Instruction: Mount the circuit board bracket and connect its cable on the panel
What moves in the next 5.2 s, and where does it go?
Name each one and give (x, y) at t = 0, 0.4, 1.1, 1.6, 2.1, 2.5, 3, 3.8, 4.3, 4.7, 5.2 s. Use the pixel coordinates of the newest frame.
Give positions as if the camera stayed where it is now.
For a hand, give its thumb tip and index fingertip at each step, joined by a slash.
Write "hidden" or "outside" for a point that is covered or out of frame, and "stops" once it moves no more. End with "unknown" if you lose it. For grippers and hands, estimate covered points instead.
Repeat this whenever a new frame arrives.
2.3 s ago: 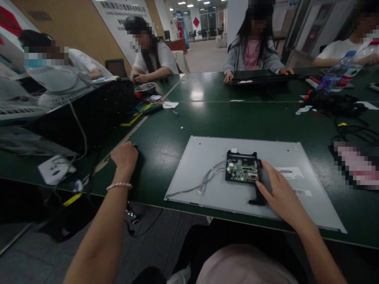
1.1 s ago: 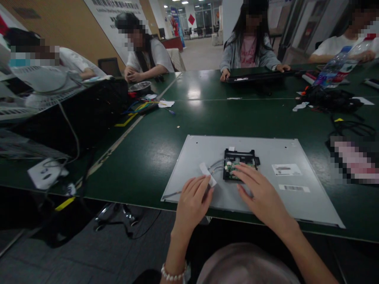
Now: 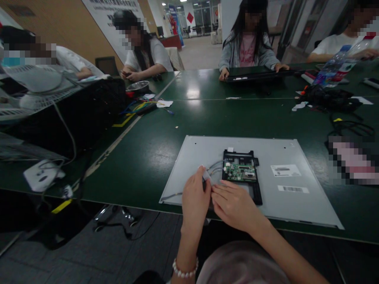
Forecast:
grey metal display panel: (245, 177) (245, 177) (245, 177) (245, 177) (240, 172) (235, 171) (230, 168) (246, 166) (278, 162) stops
long white tape strip: (207, 175) (213, 173) (223, 171) (229, 166) stops
left hand: (207, 180)/(205, 168) (212, 178)/(209, 164) (220, 178)/(212, 162) (200, 181)/(190, 168) (237, 193)/(238, 178) (230, 187)/(226, 174) (227, 184)/(220, 172) (227, 178)/(217, 169) (228, 177)/(216, 166) (227, 176)/(216, 167) (224, 176)/(211, 165)
right hand: (215, 201)/(210, 199) (220, 198)/(216, 202) (317, 175)/(313, 162) (329, 179)/(330, 166) (322, 177)/(321, 163) (311, 180)/(307, 164) (301, 181)/(295, 165) (294, 184)/(287, 167) (292, 183)/(285, 166) (290, 182)/(284, 166) (283, 185)/(276, 168)

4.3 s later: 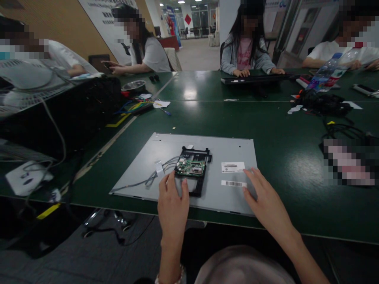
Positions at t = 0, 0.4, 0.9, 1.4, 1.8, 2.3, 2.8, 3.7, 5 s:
grey metal display panel: (197, 171) (197, 171) (197, 171) (197, 171) (197, 171) (197, 171) (197, 171) (154, 171) (159, 173)
black bracket with green circuit board: (192, 165) (192, 165) (192, 165) (182, 165) (162, 164) (125, 149) (140, 155) (146, 161) (146, 161)
long white tape strip: (160, 171) (160, 171) (160, 171) (160, 171) (160, 171) hidden hidden (83, 174) hidden
grey cable: (150, 180) (150, 180) (150, 180) (150, 180) (102, 187) (68, 165) (50, 179) (93, 165) (33, 172)
left hand: (185, 182)/(176, 171) (184, 181)/(176, 172) (182, 181)/(171, 170) (195, 175)/(184, 161) (169, 173)/(164, 162) (128, 158)/(125, 151) (134, 166)/(133, 160) (109, 170)/(98, 173) unknown
right hand: (246, 189)/(244, 172) (245, 188)/(243, 172) (240, 191)/(237, 174) (234, 193)/(231, 177) (221, 198)/(220, 182) (214, 205)/(214, 187) (207, 204)/(207, 187) (197, 213)/(193, 188) (189, 219)/(187, 192)

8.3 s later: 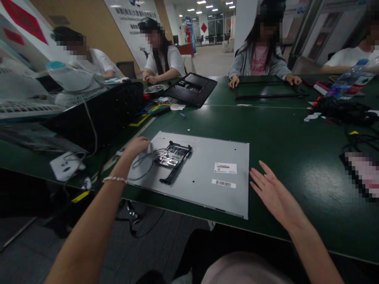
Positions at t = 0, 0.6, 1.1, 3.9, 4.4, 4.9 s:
grey metal display panel: (191, 169) (193, 169) (195, 169) (244, 185) (246, 186) (247, 186)
left hand: (153, 140)/(150, 141) (153, 139)/(151, 139) (152, 140)/(153, 141) (179, 151)/(181, 149) (183, 153)/(185, 150) (185, 155)/(187, 151)
right hand: (267, 175)/(261, 161) (272, 174)/(264, 160) (279, 176)/(268, 164) unknown

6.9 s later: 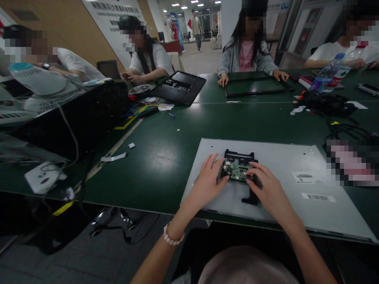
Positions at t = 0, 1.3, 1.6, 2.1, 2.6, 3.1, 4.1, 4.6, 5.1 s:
grey metal display panel: (266, 184) (284, 182) (277, 176) (264, 175) stops
black bracket with green circuit board: (239, 169) (281, 170) (275, 161) (263, 163) (263, 165) (265, 165) (269, 165) (274, 169) (284, 175)
small white tape piece: (131, 145) (131, 145) (131, 145) (131, 145) (131, 145) (131, 145) (154, 140) (194, 130) (228, 141)
left hand: (226, 177)/(226, 161) (268, 184)/(265, 165) (263, 176)/(260, 159) (251, 175)/(249, 159) (252, 177)/(249, 160) (253, 178)/(250, 160) unknown
right hand: (251, 179)/(247, 176) (285, 183)/(285, 163) (279, 176)/(279, 158) unknown

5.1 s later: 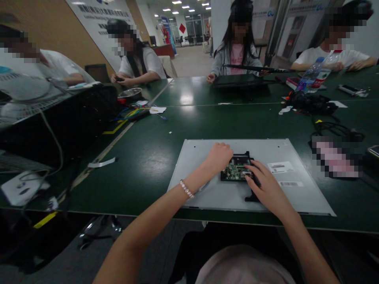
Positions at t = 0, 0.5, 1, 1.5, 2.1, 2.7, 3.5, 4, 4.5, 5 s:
black bracket with green circuit board: (236, 170) (236, 168) (231, 165) (228, 166) (228, 166) (229, 165) (230, 162) stops
long white tape strip: (102, 163) (102, 163) (102, 163) (88, 163) (138, 162) (186, 161) (201, 167) (199, 166) (199, 166) (202, 166)
small white tape piece: (198, 141) (230, 151) (224, 149) stops
grey cable: (201, 188) (201, 188) (201, 188) (201, 188) (201, 188) (201, 188) (197, 176) (195, 176) (206, 163) (206, 163)
left hand: (227, 155)/(228, 157) (227, 152)/(227, 153) (146, 144)/(146, 149) (125, 147)/(123, 157) (111, 157)/(111, 160) (186, 170)/(192, 167) (197, 181)/(197, 167) (195, 180)/(196, 172) (195, 178)/(202, 164) (199, 176)/(204, 166)
right hand: (248, 179)/(245, 167) (249, 177)/(245, 166) (241, 174)/(239, 164) (236, 175)/(235, 165) (237, 176)/(236, 165) (238, 173)/(236, 164) (222, 179)/(212, 169) (206, 177)/(201, 177) (206, 178)/(200, 178) (209, 181)/(203, 180)

